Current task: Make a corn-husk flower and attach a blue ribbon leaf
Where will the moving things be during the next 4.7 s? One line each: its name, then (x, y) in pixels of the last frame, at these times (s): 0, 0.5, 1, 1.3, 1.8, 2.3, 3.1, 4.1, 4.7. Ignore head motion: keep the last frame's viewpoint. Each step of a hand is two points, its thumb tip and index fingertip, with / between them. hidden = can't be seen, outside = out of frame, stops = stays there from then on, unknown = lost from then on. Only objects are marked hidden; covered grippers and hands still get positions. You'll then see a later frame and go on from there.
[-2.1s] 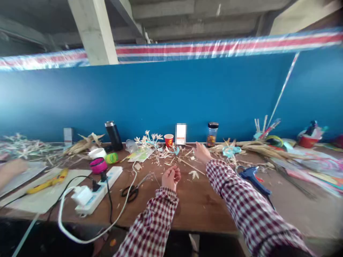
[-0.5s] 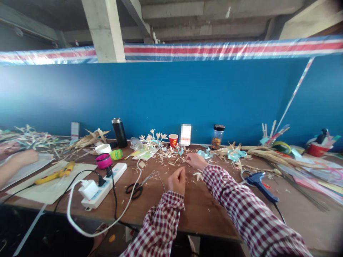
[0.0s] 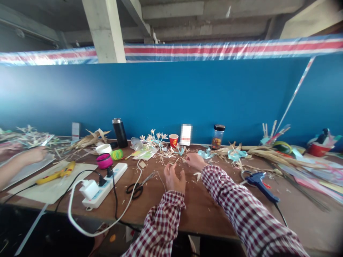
corn-husk flower stem with blue ribbon: (180, 152) (180, 152) (177, 150) (177, 153) (172, 163) (180, 166) (181, 167) stops
left hand: (181, 170)/(176, 164) (181, 171)/(177, 165) (180, 170)/(178, 165) (179, 163)/(179, 161) (177, 164)/(176, 164) (183, 167)/(182, 167) (185, 169)/(182, 169) (185, 170)/(184, 170) (186, 169)/(184, 170)
right hand: (187, 161)/(187, 162) (182, 161)/(184, 159) (184, 159)/(187, 165) (187, 168)/(190, 174) (184, 182)/(187, 189) unknown

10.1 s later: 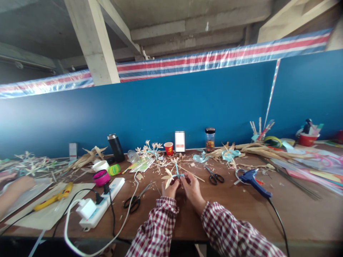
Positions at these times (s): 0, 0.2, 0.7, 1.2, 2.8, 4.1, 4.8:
corn-husk flower stem with blue ribbon: (175, 176) (174, 176) (174, 176) (174, 174) (153, 163) (171, 171) (166, 172)
small corn-husk petal piece: hidden hidden hidden hidden (195, 181) (195, 181) (203, 178)
long thin husk strip: (193, 174) (193, 174) (193, 174) (193, 174) (193, 174) (193, 174) (197, 162)
left hand: (181, 178)/(180, 176) (181, 178)/(180, 177) (180, 178)/(179, 177) (179, 177)/(179, 175) (157, 167)/(157, 166) (176, 175)/(175, 175) (171, 175)/(170, 176)

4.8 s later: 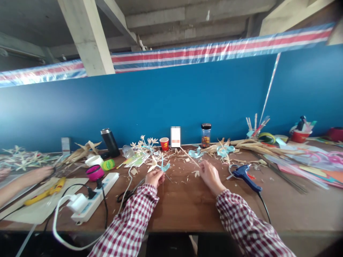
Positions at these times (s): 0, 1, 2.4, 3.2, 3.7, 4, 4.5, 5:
corn-husk flower stem with blue ribbon: (160, 167) (155, 171) (150, 173) stops
small corn-husk petal piece: (196, 173) (193, 172) (185, 176) (183, 175) (180, 173) stops
long thin husk strip: (190, 158) (188, 152) (192, 160) (191, 168) (208, 164) (200, 164) (193, 166) (191, 168)
left hand: (165, 170)/(164, 171) (155, 177)/(155, 176) (184, 176)/(183, 170) (183, 177)/(182, 169) (178, 173)/(176, 168) (178, 174)/(177, 168) (179, 174)/(177, 166) (181, 174)/(178, 169)
right hand: (203, 169)/(200, 167) (197, 166)/(198, 165) (205, 169)/(203, 168) (198, 160)/(199, 165) (219, 159)/(217, 157) (214, 152)/(212, 151) (195, 158)/(194, 160) (194, 162)/(192, 164)

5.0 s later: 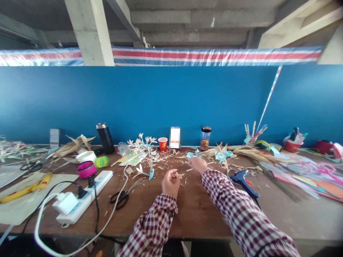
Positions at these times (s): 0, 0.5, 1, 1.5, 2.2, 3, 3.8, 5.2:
small corn-husk petal piece: (178, 176) (178, 170) (179, 168) (176, 169) (180, 171) (181, 173) stops
long thin husk strip: (190, 170) (197, 167) (203, 166) (198, 167) (200, 167) stops
left hand: (180, 176)/(176, 171) (178, 171)/(176, 171) (177, 170)/(177, 169) (177, 171)/(176, 168) (181, 172)/(180, 171) (183, 173)/(183, 174) stops
right hand: (192, 164)/(191, 166) (193, 160)/(192, 162) (189, 170)/(189, 171) (185, 174)/(184, 174) (185, 177)/(183, 176) (187, 176)/(185, 175) stops

